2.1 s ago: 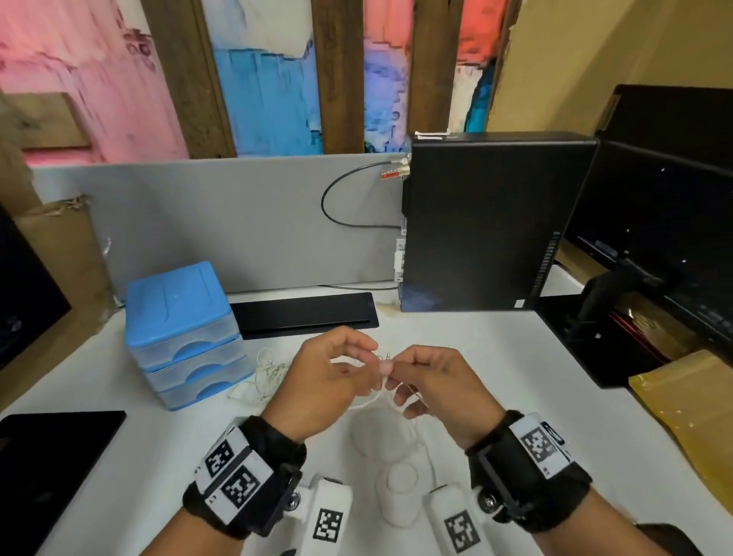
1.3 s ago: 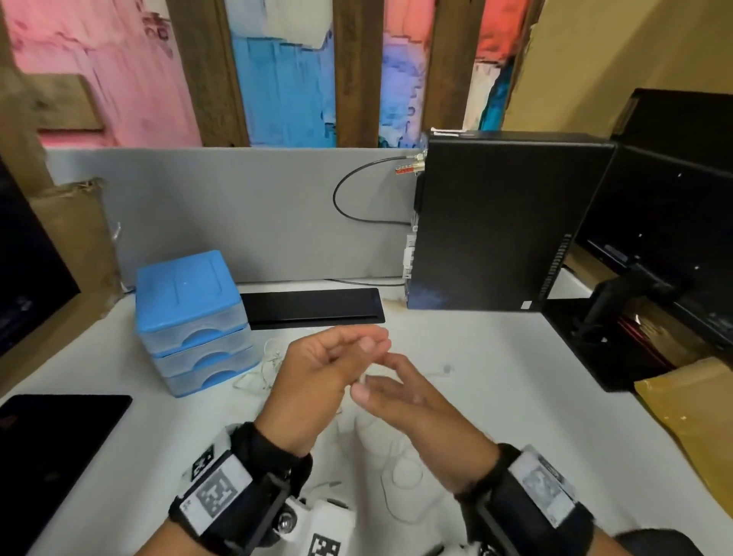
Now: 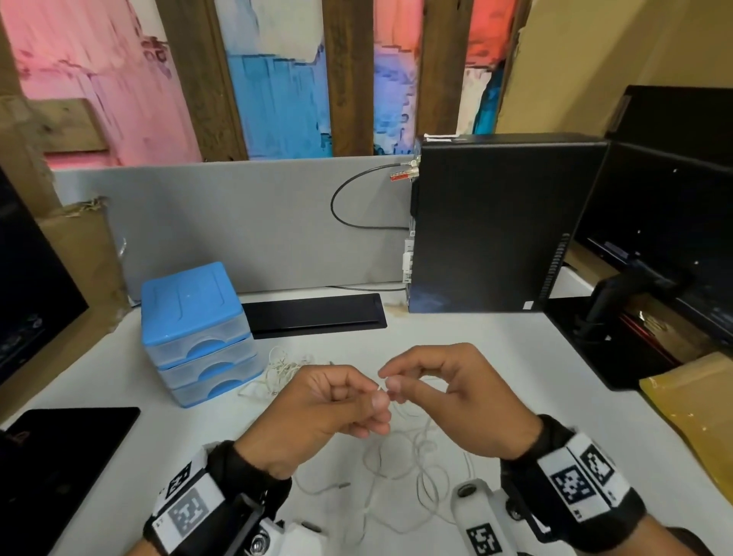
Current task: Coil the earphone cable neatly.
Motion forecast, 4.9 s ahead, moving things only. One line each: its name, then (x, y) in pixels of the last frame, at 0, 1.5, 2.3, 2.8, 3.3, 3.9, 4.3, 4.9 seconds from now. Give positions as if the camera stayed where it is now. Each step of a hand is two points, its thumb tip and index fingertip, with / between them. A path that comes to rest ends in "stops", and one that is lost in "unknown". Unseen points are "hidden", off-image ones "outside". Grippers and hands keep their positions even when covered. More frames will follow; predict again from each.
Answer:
white wired earphones: (403, 447) (397, 404) (404, 389) (362, 368) (335, 344) (334, 337) (346, 353) (350, 353)
left hand: (381, 398)/(385, 401) (388, 381)/(415, 384) (389, 374)/(413, 382) (352, 349)/(369, 342) (329, 323)/(356, 328) (335, 324)/(356, 334) (336, 330)/(364, 330) (343, 346)/(366, 346)
right hand: (390, 378)/(380, 376) (416, 355)/(404, 366) (431, 335)/(422, 353) (375, 388)/(369, 415) (341, 454)/(354, 480) (371, 437)/(380, 466) (352, 436)/(355, 466) (342, 454)/(346, 484)

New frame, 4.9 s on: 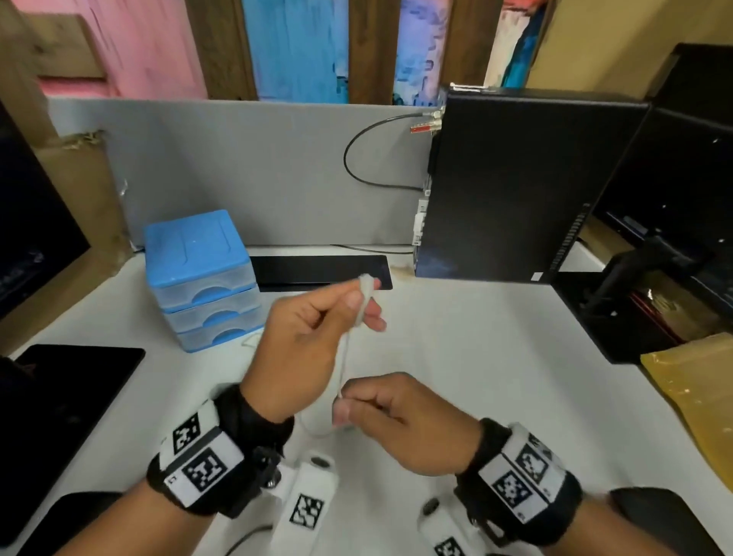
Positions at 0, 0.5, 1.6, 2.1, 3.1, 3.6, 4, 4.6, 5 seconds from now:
white wired earphones: (362, 304) (358, 304) (344, 327) (380, 351) (389, 369) (386, 370) (395, 363) (386, 357) (401, 338)
left hand: (357, 294)/(380, 297) (354, 285)/(383, 284) (312, 281)/(350, 341) (325, 330)/(382, 354) (398, 384)/(408, 349) (386, 369)/(398, 353) (383, 395)/(394, 381) (390, 362)/(393, 353) (387, 376)/(385, 341)
right hand: (348, 401)/(350, 429) (375, 349)/(363, 371) (348, 359)/(343, 349) (387, 343)/(383, 352) (391, 367)/(389, 383) (385, 366)/(388, 377) (396, 352)/(394, 364) (394, 349)/(383, 351) (405, 326)/(408, 336)

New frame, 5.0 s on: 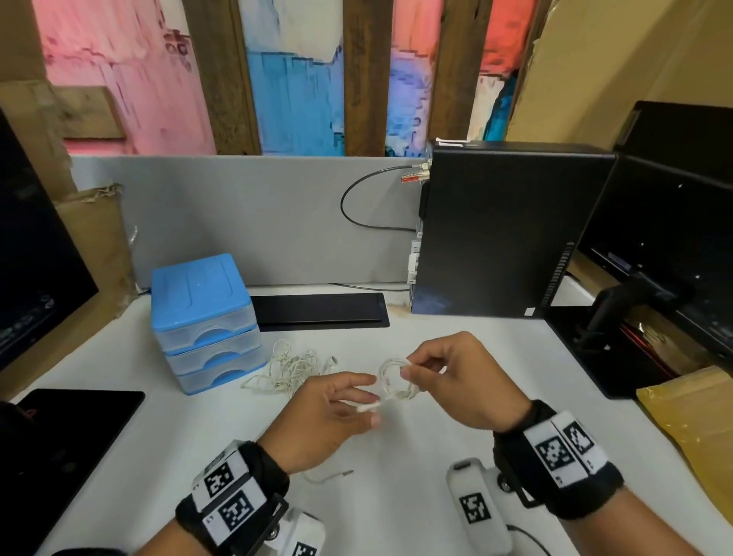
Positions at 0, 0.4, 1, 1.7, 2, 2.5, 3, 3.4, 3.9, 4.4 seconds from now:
white wired earphones: (395, 381) (422, 398) (418, 394) (408, 383) stops
tangled off-white earphone bunch: (290, 369) (290, 369) (290, 369) (290, 369) (296, 392) (342, 376) (375, 353) (343, 374) hidden hidden
left hand: (385, 417)/(382, 381) (360, 399)/(359, 385) (331, 398)/(332, 397) (293, 375)/(282, 345) (297, 376)/(310, 373) (356, 346)/(361, 335) (361, 368)/(361, 352) (354, 348)/(339, 361) (351, 335)/(346, 370) (358, 361)/(325, 369)
right hand: (401, 367)/(404, 377) (416, 383)/(422, 383) (405, 372)/(409, 374) (343, 485)/(355, 480) (330, 395)/(340, 385) (355, 403)/(358, 385) (387, 350)/(373, 372) (393, 349)/(397, 347) (400, 345)/(400, 353) (363, 380)/(366, 392)

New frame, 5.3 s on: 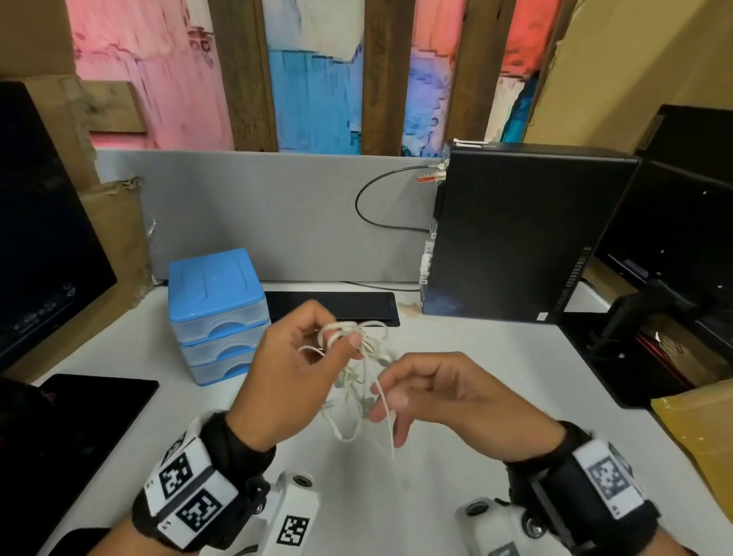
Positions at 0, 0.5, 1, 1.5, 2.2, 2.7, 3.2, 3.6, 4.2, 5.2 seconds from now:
tangled off-white earphone bunch: (354, 373) (327, 355) (304, 319) (319, 342) (359, 396) (351, 404) (354, 404) (361, 394) (369, 365) (395, 351)
left hand: (354, 335)/(335, 346) (318, 313)/(301, 335) (273, 269)/(256, 292) (318, 294)/(311, 308) (360, 325)/(382, 365) (371, 355)/(366, 384) (379, 398)/(383, 389) (383, 396)/(387, 387) (354, 364)/(350, 363) (383, 365)/(383, 347)
right hand: (389, 395)/(383, 401) (391, 415)/(390, 436) (362, 436)/(367, 388) (333, 443)/(331, 380) (410, 377)/(399, 367) (395, 376)/(384, 375) (398, 382)/(395, 385) (397, 385)/(372, 388) (366, 389)/(378, 411) (386, 373)/(395, 393)

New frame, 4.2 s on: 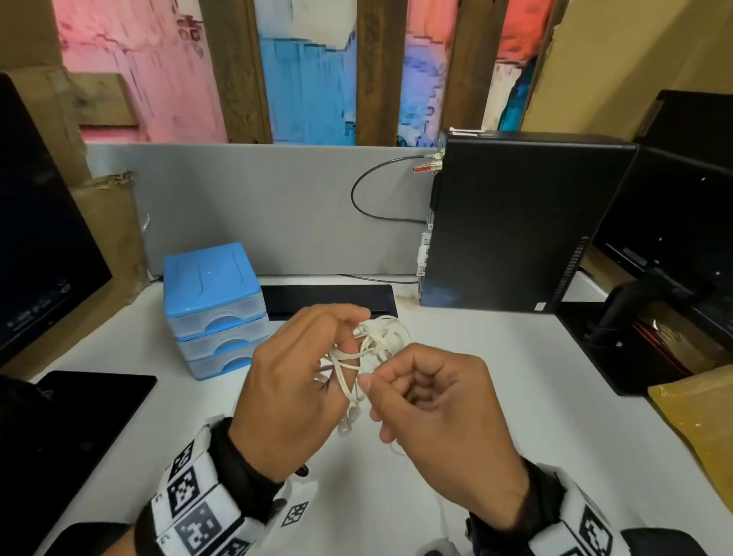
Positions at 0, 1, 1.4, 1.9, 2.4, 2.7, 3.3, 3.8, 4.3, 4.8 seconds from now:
tangled off-white earphone bunch: (364, 355) (390, 341) (372, 344) (387, 385) (371, 389) (345, 379) (359, 387) (368, 374) (357, 405) (366, 385)
left hand: (350, 355)/(345, 354) (378, 355)/(378, 337) (361, 355)/(368, 341) (370, 383)/(379, 379) (372, 389)/(373, 386) (353, 366)/(353, 355) (367, 374)/(370, 367) (357, 370)/(362, 360) (363, 381)/(362, 370) (362, 380)/(361, 368)
right hand: (362, 380)/(374, 401) (381, 363)/(391, 383) (370, 377)/(371, 368) (465, 301)/(457, 307) (475, 288)/(467, 304) (506, 329)/(471, 307) (418, 334)/(406, 387) (406, 355)/(408, 356) (402, 384)/(390, 382) (429, 360)/(405, 358)

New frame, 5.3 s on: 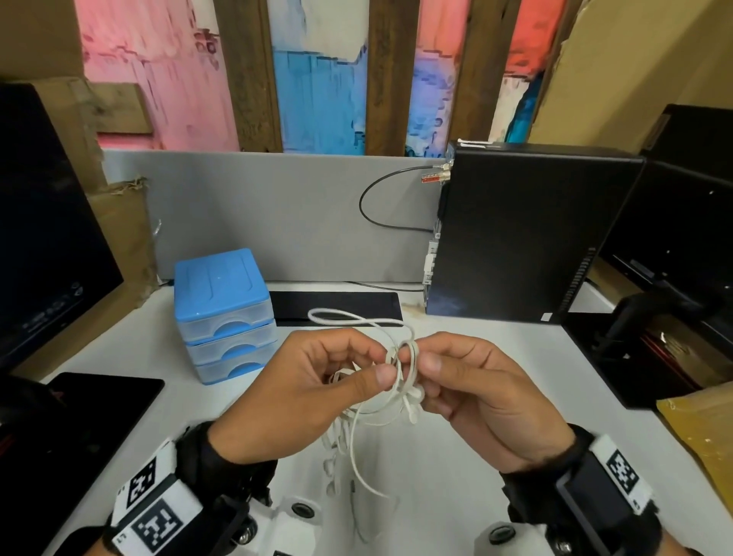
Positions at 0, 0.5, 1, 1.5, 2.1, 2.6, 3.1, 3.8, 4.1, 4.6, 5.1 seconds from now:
tangled off-white earphone bunch: (376, 395) (378, 380) (379, 399) (367, 409) (372, 397) (371, 394) (378, 398) (352, 358) (344, 349) (357, 369) (368, 376)
left hand: (389, 375)/(392, 369) (396, 360)/(387, 366) (391, 372)/(386, 376) (384, 375)/(392, 383) (381, 374)/(387, 372) (376, 370)/(381, 375) (378, 368)/(384, 377) (355, 324)/(349, 337) (346, 328)/(347, 328) (373, 350)/(369, 339) (378, 355)/(372, 357)
right hand: (431, 367)/(399, 363) (423, 363)/(410, 362) (423, 373)/(422, 376) (408, 372)/(401, 376) (419, 358)/(413, 345) (495, 305)/(492, 275) (407, 370)/(403, 368) (363, 424)/(367, 403) (365, 384)/(356, 398) (378, 375)/(377, 389) (433, 346)/(424, 354)

